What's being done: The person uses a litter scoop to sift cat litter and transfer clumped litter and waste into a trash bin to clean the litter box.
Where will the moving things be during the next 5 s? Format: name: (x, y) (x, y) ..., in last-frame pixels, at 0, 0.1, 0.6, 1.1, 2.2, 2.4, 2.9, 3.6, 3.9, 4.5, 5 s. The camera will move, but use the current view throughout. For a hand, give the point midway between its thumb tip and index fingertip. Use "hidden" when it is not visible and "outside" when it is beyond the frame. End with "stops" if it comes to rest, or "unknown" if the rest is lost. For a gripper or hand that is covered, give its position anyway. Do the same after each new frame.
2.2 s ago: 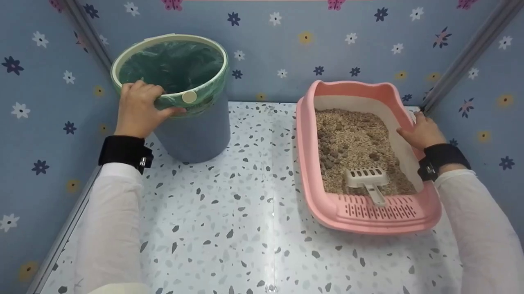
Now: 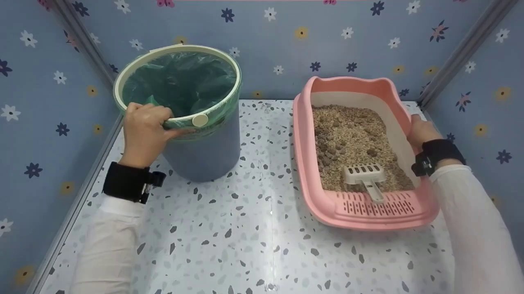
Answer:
blue trash bin with green liner: (187, 113) (189, 114) (195, 120) (202, 127) (216, 142) stops
left hand: (173, 127) (174, 129) (181, 138) (188, 148) (198, 170) (199, 172) (198, 172) (199, 172) stops

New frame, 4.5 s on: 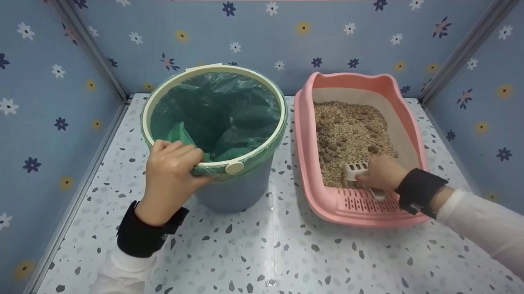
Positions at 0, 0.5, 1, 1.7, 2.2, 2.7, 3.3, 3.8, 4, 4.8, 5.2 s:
white slotted litter scoop: (360, 172) (358, 171) (360, 169) (365, 142) (362, 122) (346, 132) (313, 181) (296, 203) (293, 208) (292, 188) (300, 172)
left hand: (204, 167) (204, 167) (203, 166) (205, 164) (219, 171) (237, 156) (253, 153) (266, 160) (266, 166) (257, 159) (256, 162)
right hand: (359, 177) (358, 179) (361, 178) (368, 159) (370, 149) (367, 166) (351, 212) (344, 232) (342, 235) (336, 198) (337, 181)

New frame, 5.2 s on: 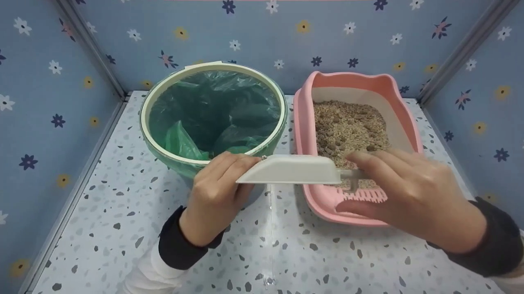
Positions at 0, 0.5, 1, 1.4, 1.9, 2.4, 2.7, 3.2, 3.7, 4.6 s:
white slotted litter scoop: (299, 171) (297, 168) (300, 179) (302, 184) (303, 184) (315, 161) (341, 128) (372, 109) (394, 118) (397, 134)
left hand: (256, 161) (253, 174) (260, 190) (266, 191) (267, 190) (250, 182) (199, 142) (139, 91) (147, 87) (146, 95)
right hand: (337, 180) (339, 162) (339, 160) (344, 162) (352, 168) (362, 153) (385, 130) (413, 116) (431, 121) (428, 124)

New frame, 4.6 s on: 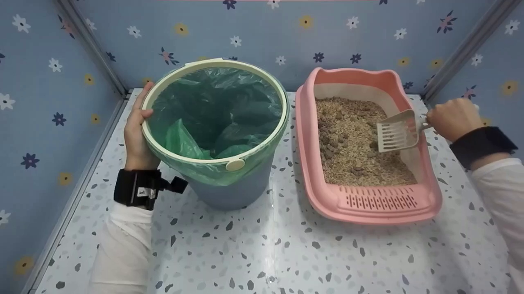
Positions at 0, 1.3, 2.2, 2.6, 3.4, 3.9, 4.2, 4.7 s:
white slotted litter scoop: (401, 131) (391, 143) (366, 146) (360, 146) (334, 144) (335, 145) (334, 145) (334, 130)
right hand: (432, 121) (413, 127) (387, 135) (380, 137) (352, 138) (350, 144) (350, 145) (350, 139)

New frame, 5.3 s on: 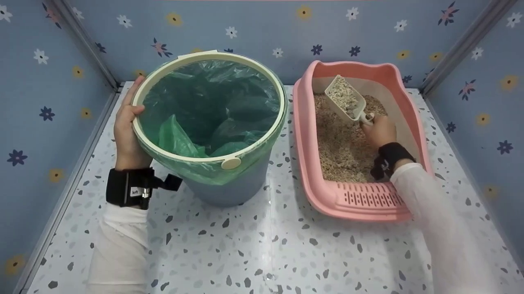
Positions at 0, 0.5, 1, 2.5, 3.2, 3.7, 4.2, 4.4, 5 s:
white slotted litter scoop: (348, 100) (360, 87) (363, 88) (354, 106) (355, 112) (358, 103) stops
right hand: (359, 122) (369, 112) (385, 103) (370, 123) (374, 128) (385, 113) (389, 107) (386, 108) (384, 118)

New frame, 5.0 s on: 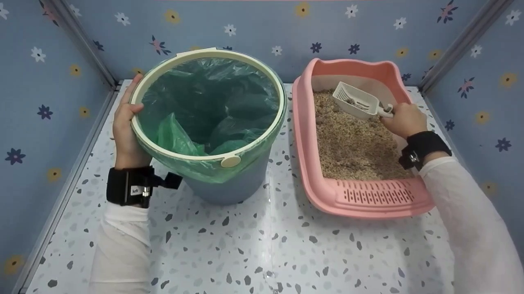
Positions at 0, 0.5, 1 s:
white slotted litter scoop: (359, 102) (361, 94) (349, 69)
right hand: (383, 116) (386, 106) (383, 81)

